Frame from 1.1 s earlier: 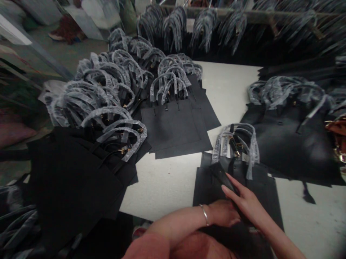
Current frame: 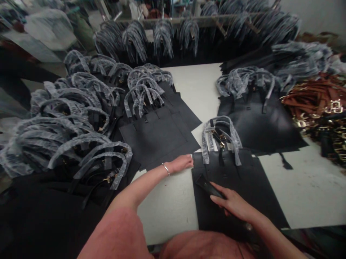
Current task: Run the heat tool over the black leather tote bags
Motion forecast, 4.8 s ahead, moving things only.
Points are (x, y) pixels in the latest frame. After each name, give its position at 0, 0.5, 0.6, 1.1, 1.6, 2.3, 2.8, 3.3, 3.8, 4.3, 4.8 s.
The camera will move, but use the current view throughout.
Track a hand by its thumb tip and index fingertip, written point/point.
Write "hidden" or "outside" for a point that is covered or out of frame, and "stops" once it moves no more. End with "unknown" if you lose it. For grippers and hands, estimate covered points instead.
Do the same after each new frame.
black handheld heat tool with hose: (212, 191) (210, 189) (210, 189) (210, 190) (211, 189) (211, 189) (210, 188) (200, 180) (210, 167) (209, 187) (208, 170)
left hand: (194, 165)/(192, 167) (194, 176)/(194, 178) (194, 176)/(192, 178) (196, 179)/(194, 179) (194, 161)/(193, 166) (198, 175)/(193, 177) (192, 179)/(191, 181) (193, 201)/(200, 200) (197, 202)/(205, 200) (196, 164)/(198, 164) (199, 158)/(195, 159)
right hand: (212, 195)/(210, 183) (212, 194)/(210, 183) (212, 194)/(210, 183) (211, 195)/(210, 183) (212, 195)/(210, 183) (212, 195)/(210, 183) (211, 194)/(210, 183) (198, 182)/(201, 176) (207, 171)/(210, 163) (209, 191)/(209, 181) (207, 173)/(208, 166)

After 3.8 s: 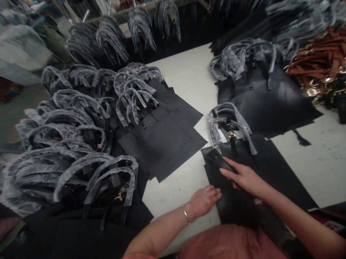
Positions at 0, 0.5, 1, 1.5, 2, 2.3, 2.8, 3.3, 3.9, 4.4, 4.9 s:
black handheld heat tool with hose: (223, 164) (226, 185) (221, 167) (220, 166) (210, 156) (209, 156) (216, 165) (230, 175) (224, 180) (220, 176) (239, 169)
left hand: (216, 201)/(223, 198) (206, 163)/(208, 161) (208, 156)/(204, 157) (199, 146)/(200, 150) (215, 179)/(217, 172) (217, 180)/(218, 173) (216, 182)/(218, 179) (207, 167)/(208, 167) (209, 162)/(206, 164) (213, 185)/(216, 185) (219, 172)/(222, 171)
right hand: (220, 169)/(221, 159) (227, 191)/(224, 178) (221, 172)/(219, 162) (220, 168)/(219, 161) (208, 158)/(208, 153) (208, 156)/(209, 152) (212, 165)/(212, 159) (229, 179)/(227, 168) (225, 184)/(223, 174) (219, 178)/(219, 171) (239, 176)/(236, 161)

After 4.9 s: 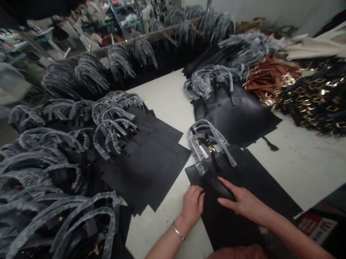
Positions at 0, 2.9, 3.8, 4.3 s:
black handheld heat tool with hose: (221, 189) (253, 199) (250, 215) (247, 201)
black leather tote bag: (236, 194) (248, 186) (237, 204) (229, 194)
left hand: (204, 194)/(206, 191) (238, 181)/(233, 178) (241, 208)/(235, 196) (235, 210)/(224, 194)
right hand: (220, 198)/(217, 179) (263, 223)/(251, 196) (256, 226)/(243, 204) (250, 218)/(244, 193)

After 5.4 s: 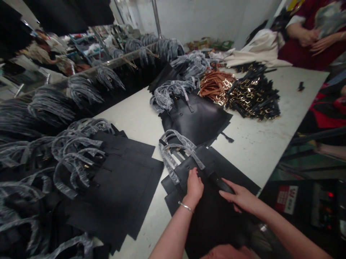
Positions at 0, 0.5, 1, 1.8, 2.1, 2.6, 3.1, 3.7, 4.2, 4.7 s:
black handheld heat tool with hose: (222, 186) (224, 165) (290, 173) (258, 185) (217, 178) (205, 161) (199, 183) (193, 179) (189, 193) (181, 196)
black leather tote bag: (211, 200) (208, 194) (212, 199) (205, 194) (205, 191) stops
left hand: (198, 179)/(199, 169) (205, 175)/(201, 171) (199, 171)/(200, 176) (175, 178)/(174, 174) (209, 202)/(206, 188) (209, 204)/(205, 188) (213, 213)/(211, 194) (215, 213)/(210, 194) (216, 213)/(213, 203) (215, 213)/(212, 198)
right hand: (219, 190)/(220, 179) (221, 167)/(221, 162) (282, 177)/(282, 169) (258, 194)/(257, 181) (216, 182)/(216, 174) (202, 165)/(204, 160) (196, 186)/(196, 177) (192, 185)/(191, 176) (189, 201)/(187, 186) (180, 203)/(178, 187)

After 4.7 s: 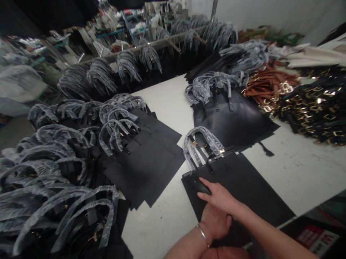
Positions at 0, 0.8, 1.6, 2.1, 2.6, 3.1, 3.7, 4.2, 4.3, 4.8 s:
black handheld heat tool with hose: (202, 188) hidden (242, 199) (230, 190) (204, 180) (194, 190) (219, 180) (228, 183) stops
black leather tote bag: (232, 193) (238, 194) (145, 168) stops
left hand: (233, 216)/(231, 201) (203, 176)/(197, 172) (148, 152)/(145, 147) (214, 202)/(218, 189) (224, 210)/(224, 200) (223, 212)/(226, 198) (207, 188)/(214, 185) (200, 148)/(200, 150) (201, 148)/(201, 150) (201, 168)/(201, 174)

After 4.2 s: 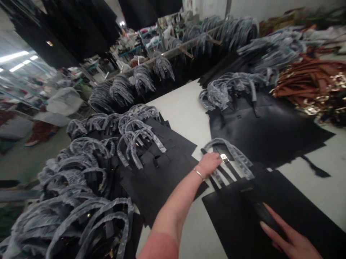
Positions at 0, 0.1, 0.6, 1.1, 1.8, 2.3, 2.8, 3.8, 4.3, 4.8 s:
black handheld heat tool with hose: (261, 214) (264, 215) (264, 217) (253, 224) (268, 224) (258, 225) (279, 209) (281, 197) (275, 188) (283, 175)
black leather tote bag: (265, 217) (265, 217) (277, 235) (283, 239) (280, 241) (278, 237) (274, 241) (266, 231) (267, 231) (271, 223)
left hand: (220, 164)/(220, 165) (222, 164)/(222, 166) (223, 190)/(224, 198) (225, 201)/(225, 200) (237, 217)/(238, 219) (241, 223)/(240, 219) (231, 198)/(231, 187) (251, 177)/(249, 172) (238, 172)/(244, 171) (241, 171)/(245, 172)

